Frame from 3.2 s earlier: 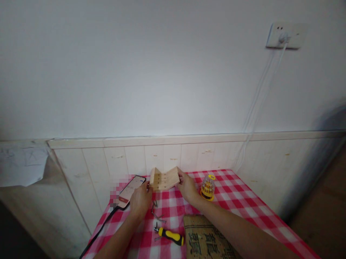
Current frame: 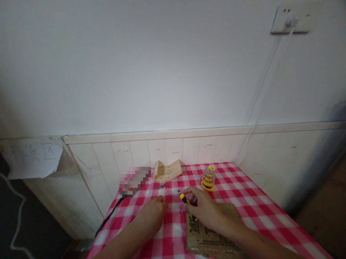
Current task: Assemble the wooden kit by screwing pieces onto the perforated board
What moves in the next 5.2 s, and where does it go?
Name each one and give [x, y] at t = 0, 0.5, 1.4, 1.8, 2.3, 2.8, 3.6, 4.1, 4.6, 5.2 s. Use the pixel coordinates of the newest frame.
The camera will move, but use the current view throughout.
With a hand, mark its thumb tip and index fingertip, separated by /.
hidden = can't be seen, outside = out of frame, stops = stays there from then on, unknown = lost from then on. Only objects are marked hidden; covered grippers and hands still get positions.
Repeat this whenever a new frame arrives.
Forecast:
yellow and black screwdriver handle: [185, 200] [187, 204] [188, 202] [175, 209] [171, 211] [163, 208] stops
flat brown cardboard package: [212, 232] [212, 232] [212, 232] [212, 232] [214, 233] [222, 234] [200, 179] stops
yellow screwdriver bit holder: [208, 183] [208, 183] [208, 183] [208, 183] [208, 183] [210, 183] [182, 228] [183, 232] [183, 237] [187, 235]
clear plastic lid with yellow ring: [210, 173] [210, 173] [210, 173] [210, 173] [210, 173] [210, 173] [183, 216] [185, 220] [191, 221] [196, 215]
left hand: [161, 209]/[167, 214] [160, 198]/[165, 201] [160, 185]/[162, 187] [162, 183]/[164, 183] [168, 208]/[173, 206] [215, 185]/[207, 172] [185, 228]/[183, 210] [186, 237]/[183, 215] [188, 240]/[183, 214] [199, 255]/[191, 227]
right hand: [187, 205]/[182, 197] [189, 208]/[182, 202] [189, 208]/[184, 202] [177, 214]/[174, 211] [203, 226]/[200, 206] [236, 239]/[232, 221] [204, 174]/[205, 174] [203, 197]/[204, 178] [185, 235]/[187, 215] [186, 210]/[192, 216]

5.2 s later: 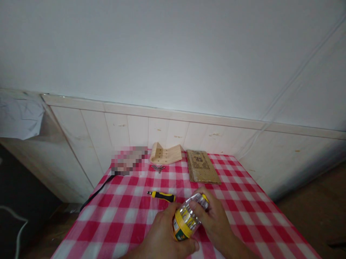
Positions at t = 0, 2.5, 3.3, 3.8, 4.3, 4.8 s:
yellow screwdriver bit holder: [184, 223] [179, 214] [180, 217] [181, 222] [180, 218] [181, 216]
clear plastic lid with yellow ring: [198, 206] [199, 214] [197, 213] [202, 216] [215, 194] [226, 190]
left hand: [196, 245]/[189, 215] [183, 235]/[181, 206] [175, 241]/[178, 203] [189, 241]/[183, 218] [189, 242]/[183, 211] [183, 236]/[182, 205]
right hand: [189, 199]/[193, 205] [192, 222]/[186, 195] [191, 208]/[188, 207] [193, 223]/[186, 191] [220, 196]/[212, 179] [227, 193]/[220, 178]

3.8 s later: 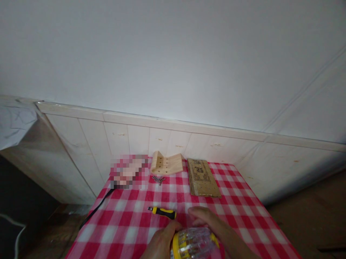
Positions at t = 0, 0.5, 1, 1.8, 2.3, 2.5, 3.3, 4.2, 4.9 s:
yellow and black screwdriver handle: [163, 212] [163, 212] [163, 212] [163, 212] [163, 212] [163, 212] [163, 212] [163, 212] [177, 216]
yellow screwdriver bit holder: [182, 246] [181, 240] [182, 239] [191, 232] [190, 231] [190, 231] [190, 232] [179, 197] [178, 198]
clear plastic lid with yellow ring: [203, 242] [217, 220] [227, 206] stops
small silver screw: hidden hidden hidden hidden hidden hidden [155, 176] [175, 245] [166, 236]
left hand: outside/[184, 238] outside/[183, 228] [184, 258]/[182, 223] [185, 251]/[188, 211] [152, 179]/[156, 181] [155, 180]/[159, 182] [150, 183]/[156, 182] [185, 249]/[176, 242] [168, 235]/[166, 236]
right hand: [196, 257]/[188, 217] [222, 223]/[215, 203] [228, 211]/[220, 193] [205, 212]/[196, 202] [202, 210]/[195, 209] [201, 211]/[196, 211] [199, 236]/[193, 209] [180, 201]/[184, 186] [183, 221]/[175, 213]

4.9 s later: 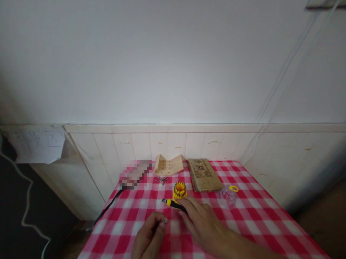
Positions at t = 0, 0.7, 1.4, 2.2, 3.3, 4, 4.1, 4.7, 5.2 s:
yellow and black screwdriver handle: [176, 205] [200, 208] [190, 208] stops
small silver screw: [165, 221] [181, 214] [173, 204] [173, 203] [188, 220] stops
metal screwdriver bit: hidden hidden hidden [183, 185] [192, 217] [193, 219] stops
left hand: [166, 218]/[166, 224] [184, 213]/[180, 219] [175, 200]/[177, 203] [177, 202]/[178, 208] [186, 219]/[190, 228] [186, 219]/[191, 229] [186, 220]/[191, 228] [186, 219]/[188, 230] [186, 219]/[187, 231]
right hand: [182, 211]/[175, 204] [206, 214]/[200, 209] [197, 202]/[194, 204] [185, 183]/[186, 185] [199, 220]/[194, 215] [198, 224]/[193, 217] stops

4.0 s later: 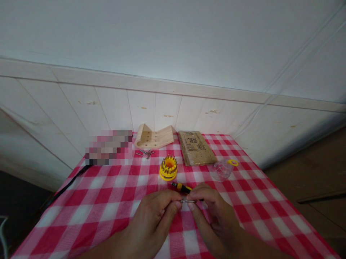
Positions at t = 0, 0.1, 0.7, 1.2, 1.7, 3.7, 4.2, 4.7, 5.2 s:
small silver screw: [180, 201] [180, 202] [180, 201] [180, 202] [180, 202] [185, 217] [185, 214] stops
metal screwdriver bit: [188, 201] [188, 202] [187, 201] [186, 202] [185, 201] hidden hidden hidden [191, 214]
left hand: [179, 200]/[184, 210] [178, 200]/[184, 209] [178, 199]/[180, 210] [178, 199]/[178, 212] [177, 199]/[179, 212] [187, 215]/[187, 224] [188, 211]/[186, 220] [184, 209]/[185, 217] [187, 210]/[185, 221]

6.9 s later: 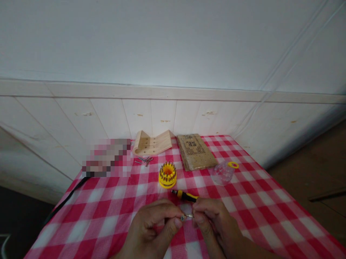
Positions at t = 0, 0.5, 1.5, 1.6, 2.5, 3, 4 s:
left hand: [182, 216]/[188, 223] [179, 211]/[182, 220] [178, 211]/[177, 225] [178, 211]/[178, 225] [178, 208]/[179, 221] stops
right hand: [199, 213]/[193, 209] [196, 218]/[187, 220] [193, 215]/[184, 219] [193, 215]/[184, 219] [194, 213]/[187, 204] [191, 214]/[184, 208] [194, 214]/[187, 205]

